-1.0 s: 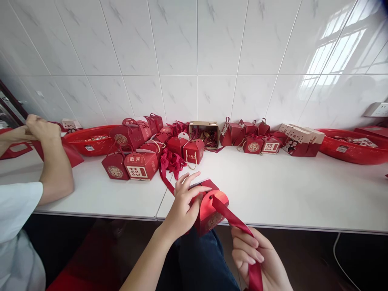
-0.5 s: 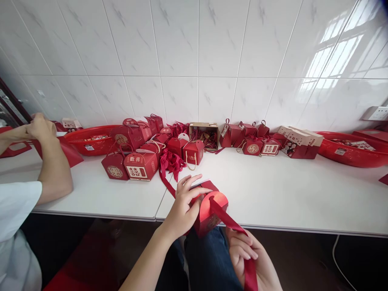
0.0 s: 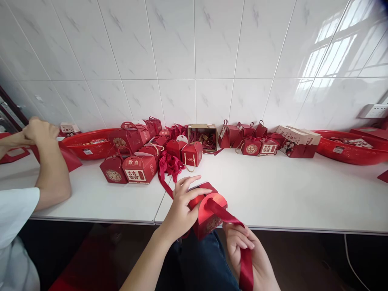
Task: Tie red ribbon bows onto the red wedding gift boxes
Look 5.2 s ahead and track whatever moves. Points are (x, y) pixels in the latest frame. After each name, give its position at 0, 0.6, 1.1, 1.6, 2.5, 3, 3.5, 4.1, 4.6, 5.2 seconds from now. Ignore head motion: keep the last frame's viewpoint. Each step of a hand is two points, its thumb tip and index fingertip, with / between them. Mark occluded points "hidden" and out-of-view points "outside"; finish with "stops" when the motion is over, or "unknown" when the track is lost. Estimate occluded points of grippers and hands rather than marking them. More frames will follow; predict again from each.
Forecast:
red cube gift box with rounded flaps: (207, 211) (206, 209) (202, 213) (203, 212) (203, 223) (204, 225) (207, 214) stops
red satin ribbon: (235, 221) (233, 221) (211, 192) (209, 201) (207, 214) (210, 216) (196, 193) (217, 199) (217, 197) (216, 194)
left hand: (202, 199)/(211, 193) (194, 186)/(199, 186) (198, 179)/(202, 175) (192, 191)/(190, 187) (189, 198)/(187, 192) (194, 188)/(191, 199) (170, 194)/(168, 195) (185, 194)/(170, 207) (175, 202)/(169, 207) (170, 191)/(174, 185)
right hand: (237, 224)/(245, 232) (239, 228)/(242, 223) (216, 181)/(214, 185) unknown

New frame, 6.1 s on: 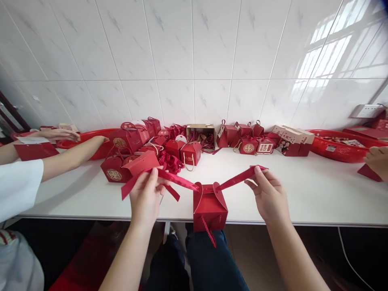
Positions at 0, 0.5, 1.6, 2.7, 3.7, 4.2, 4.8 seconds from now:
red satin ribbon: (209, 188) (206, 179) (198, 165) (207, 190) (211, 194) (211, 188) (211, 192)
left hand: (161, 169)/(160, 174) (196, 131)/(196, 136) (197, 152)/(194, 165) (185, 189)/(183, 191) (196, 198)/(202, 199) (203, 194)/(213, 186) (207, 199)/(213, 198)
right hand: (256, 168)/(253, 170) (225, 136)/(224, 136) (213, 155)/(202, 157) (227, 181)/(224, 181) (227, 183)/(225, 191) (213, 193)/(212, 197) (216, 200)/(220, 200)

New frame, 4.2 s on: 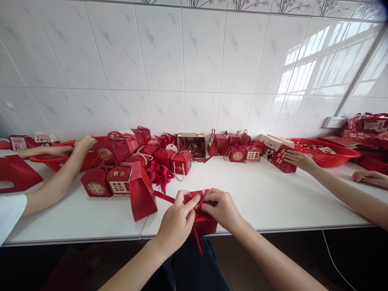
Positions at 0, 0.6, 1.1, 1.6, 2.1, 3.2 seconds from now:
red cube gift box with rounded flaps: (202, 215) (201, 221) (201, 222) (202, 224) (201, 223) (198, 210)
red satin ribbon: (200, 199) (200, 203) (202, 202) (205, 207) (202, 210) (194, 199)
left hand: (192, 206)/(202, 197) (197, 210)/(202, 210) (199, 206)/(197, 208) (196, 207)/(186, 213) (191, 206)/(178, 215) (185, 204)/(185, 197)
right hand: (202, 204)/(201, 208) (205, 212)/(209, 211) (210, 208)/(212, 209) (216, 204)/(218, 206) (219, 210)/(223, 215) (199, 230)/(197, 204)

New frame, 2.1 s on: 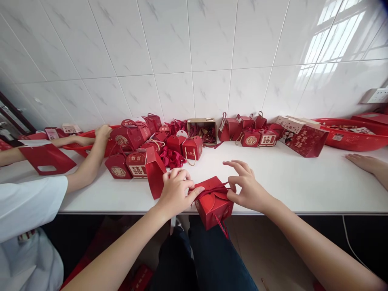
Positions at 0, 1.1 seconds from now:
red cube gift box with rounded flaps: (214, 203) (211, 192)
red satin ribbon: (213, 191) (206, 182)
left hand: (203, 187)/(191, 195) (197, 185)/(197, 179)
right hand: (230, 192)/(235, 196) (211, 208)/(209, 185)

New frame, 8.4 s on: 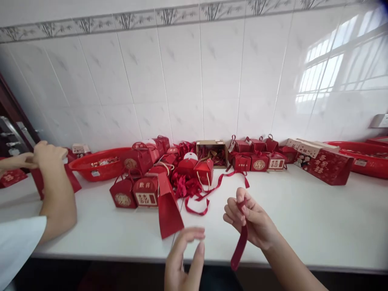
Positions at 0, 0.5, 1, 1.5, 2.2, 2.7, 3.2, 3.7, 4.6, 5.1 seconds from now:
plain red tapered gift box: (169, 206) (169, 206) (170, 204) (216, 246) (238, 280) (244, 284) (246, 285) (250, 284) (231, 264) (233, 271)
short dark red handle strap: (241, 238) outside outside (270, 270) (260, 268) (256, 289) outside (258, 290) (250, 280) (282, 290)
left hand: (202, 248)/(206, 244) outside (180, 212)/(152, 206) (196, 232)/(197, 217) (232, 262)/(228, 264) (237, 271)/(239, 270) (240, 280)/(244, 276) outside/(254, 290) (236, 267)/(230, 275) outside
right hand: (238, 203)/(238, 203) outside outside (279, 268)/(272, 270) (263, 267)/(256, 270) (262, 283)/(252, 288) (266, 290)/(253, 290) (266, 283)/(286, 246) (252, 281)/(252, 285) outside

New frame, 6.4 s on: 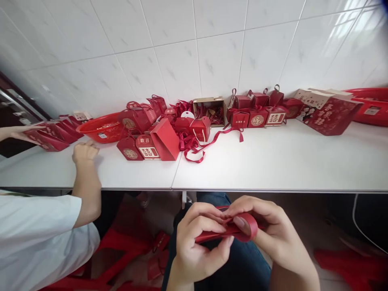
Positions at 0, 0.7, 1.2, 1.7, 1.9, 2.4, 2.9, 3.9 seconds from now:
plain red tapered gift box: (219, 225) (225, 227) (221, 227) (225, 228) (226, 228) (221, 225) (220, 225) (188, 213)
short dark red handle strap: (247, 228) (246, 226) (249, 239) (251, 240) (248, 236) (245, 232) (242, 231) (132, 202)
left hand: (229, 236)/(227, 233) (228, 233)/(224, 230) (229, 237)/(225, 231) (233, 238)/(228, 236) (232, 236)/(228, 233) (228, 233)/(226, 226) (226, 234)/(229, 228) (153, 210)/(151, 211)
right hand: (237, 225)/(230, 219) (237, 223)/(229, 214) (244, 242)/(233, 233) (241, 250)/(225, 226) (235, 244)/(225, 225) (234, 233)/(232, 237) (232, 232)/(234, 240) (227, 227)/(226, 175)

